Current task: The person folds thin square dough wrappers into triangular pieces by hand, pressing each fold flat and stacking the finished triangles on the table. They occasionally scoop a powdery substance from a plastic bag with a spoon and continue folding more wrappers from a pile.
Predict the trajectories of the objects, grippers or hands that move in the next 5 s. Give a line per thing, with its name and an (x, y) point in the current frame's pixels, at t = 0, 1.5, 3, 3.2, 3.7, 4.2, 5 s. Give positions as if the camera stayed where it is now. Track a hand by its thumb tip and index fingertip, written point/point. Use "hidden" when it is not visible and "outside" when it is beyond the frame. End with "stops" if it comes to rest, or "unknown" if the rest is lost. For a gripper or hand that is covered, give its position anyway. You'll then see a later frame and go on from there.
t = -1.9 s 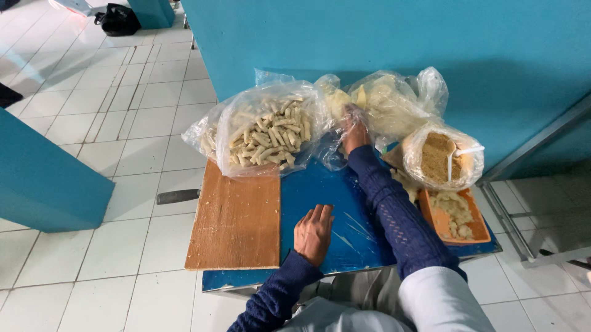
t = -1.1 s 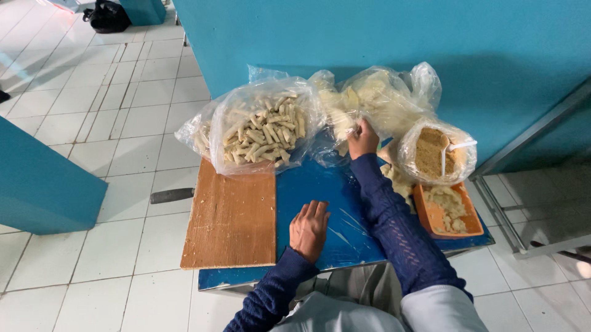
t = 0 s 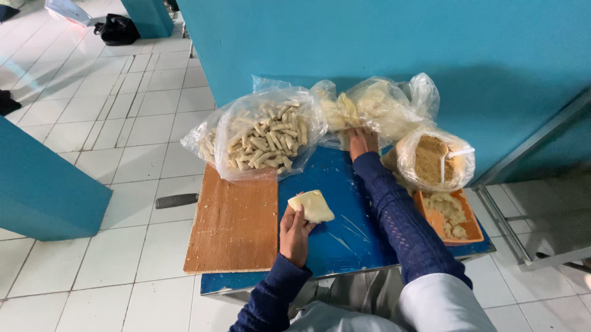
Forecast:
stack of square dough wrappers: (312, 207) (316, 219) (314, 222) (314, 220) (312, 219) (312, 214) (311, 220)
thin square dough wrapper: hidden hidden (327, 209) (352, 184) (335, 194) (338, 194) hidden
left hand: (299, 205)/(304, 193) (312, 215)/(311, 203) (310, 216)/(312, 207) (305, 215)/(308, 205) (304, 216)/(306, 206) (297, 216)/(308, 203) (303, 217)/(304, 206)
right hand: (348, 129)/(342, 120) (347, 193)/(344, 194) (331, 209)/(331, 210) (355, 178)/(354, 176) (340, 206)/(337, 200) (318, 221)/(318, 214) (342, 197)/(341, 194)

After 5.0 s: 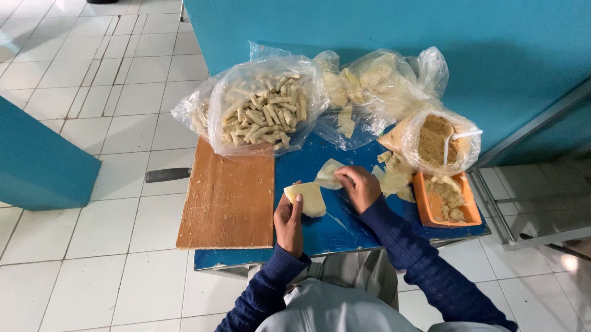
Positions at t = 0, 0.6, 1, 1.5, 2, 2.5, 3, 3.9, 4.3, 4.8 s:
thin square dough wrapper: hidden hidden hidden hidden hidden (347, 180) (335, 178) hidden hidden hidden
left hand: (299, 196)/(301, 184) (291, 196)/(302, 182) (304, 198)/(309, 183) (314, 202)/(313, 187) (313, 201)/(318, 194) (297, 197)/(304, 187) (293, 198)/(299, 187) stops
right hand: (339, 176)/(339, 173) (335, 188)/(333, 183) (321, 197)/(320, 192) (325, 197)/(320, 197) (328, 199)/(325, 201) (367, 176)/(364, 175) (333, 198)/(333, 195) (334, 169)/(336, 169) (333, 166)/(335, 166) (333, 176)/(338, 175)

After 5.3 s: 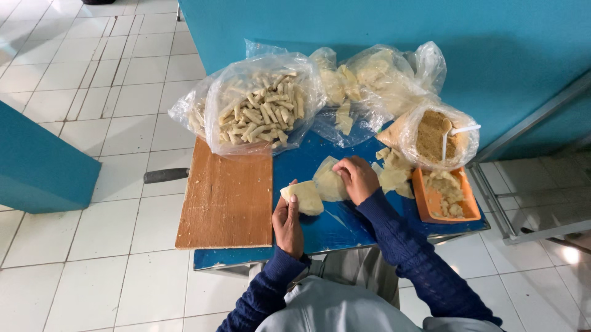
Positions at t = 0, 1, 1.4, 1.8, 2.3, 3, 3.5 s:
thin square dough wrapper: hidden hidden hidden hidden hidden (316, 191) (332, 173)
left hand: (292, 196)/(298, 184) (289, 198)/(295, 183) (288, 197)/(294, 182) (287, 197)/(294, 181) (289, 195)/(296, 181) (314, 200)/(311, 183) (293, 201)/(294, 185)
right hand: (340, 170)/(339, 170) (344, 188)/(344, 184) (332, 174)/(334, 171) (330, 177)/(332, 173) (335, 176)/(335, 168) (323, 198)/(322, 198) (341, 183)/(339, 179)

